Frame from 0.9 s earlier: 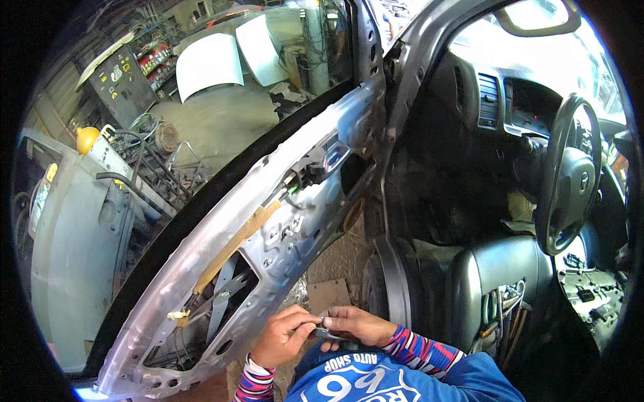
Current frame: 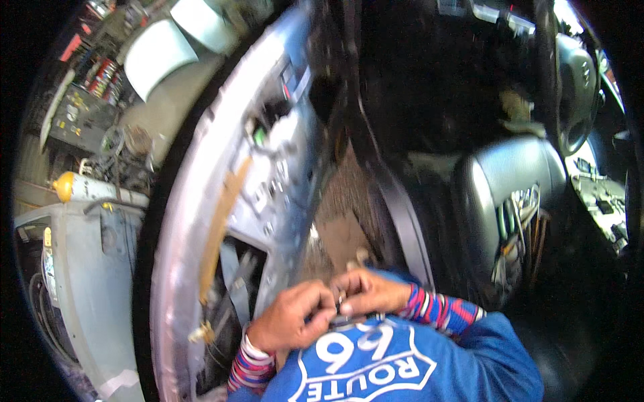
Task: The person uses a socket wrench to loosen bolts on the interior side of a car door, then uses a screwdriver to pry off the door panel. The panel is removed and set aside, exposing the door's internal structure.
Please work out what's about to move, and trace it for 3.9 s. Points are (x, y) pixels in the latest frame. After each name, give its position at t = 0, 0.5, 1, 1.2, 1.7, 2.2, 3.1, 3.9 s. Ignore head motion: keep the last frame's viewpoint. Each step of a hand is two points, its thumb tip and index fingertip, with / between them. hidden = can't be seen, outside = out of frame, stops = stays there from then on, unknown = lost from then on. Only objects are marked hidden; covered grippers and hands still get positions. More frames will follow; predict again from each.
dark grey window crank handle: (347, 318) (380, 253) (401, 236) (519, 190) (532, 193) (548, 193) (334, 220) (290, 178)
silver car door without trim panel: (247, 206) (247, 206) (247, 206) (247, 206) (247, 206) (247, 206) (247, 206) (244, 225)
small metal retaining clip: (339, 300) (344, 273) hidden hidden hidden hidden hidden hidden
left hand: (331, 315)/(325, 309) (337, 273)/(337, 277) (318, 264)/(317, 255) (269, 255)/(270, 248) (241, 254)/(253, 253) (235, 251)/(251, 251) (174, 387)/(140, 377) (149, 344)/(127, 347)
right hand: (345, 296)/(335, 303) (355, 277)/(354, 261) (383, 248)/(384, 240) (502, 187)/(504, 188) (524, 197)/(529, 200) (540, 187)/(542, 190) (320, 195)/(320, 194) (286, 190)/(291, 167)

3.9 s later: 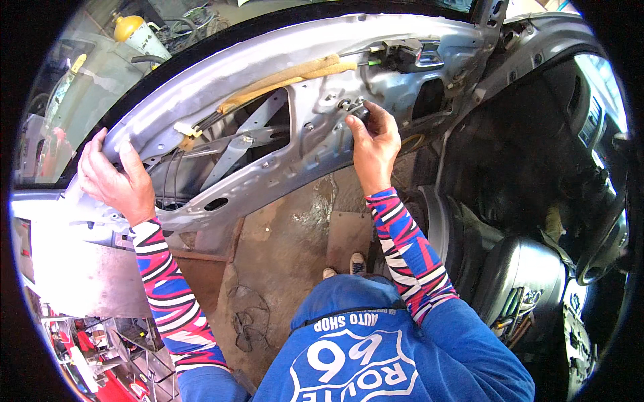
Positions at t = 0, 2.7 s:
dark grey window crank handle: (359, 114) (396, 218)
right hand: (350, 119)/(366, 106) (420, 198)/(401, 198)

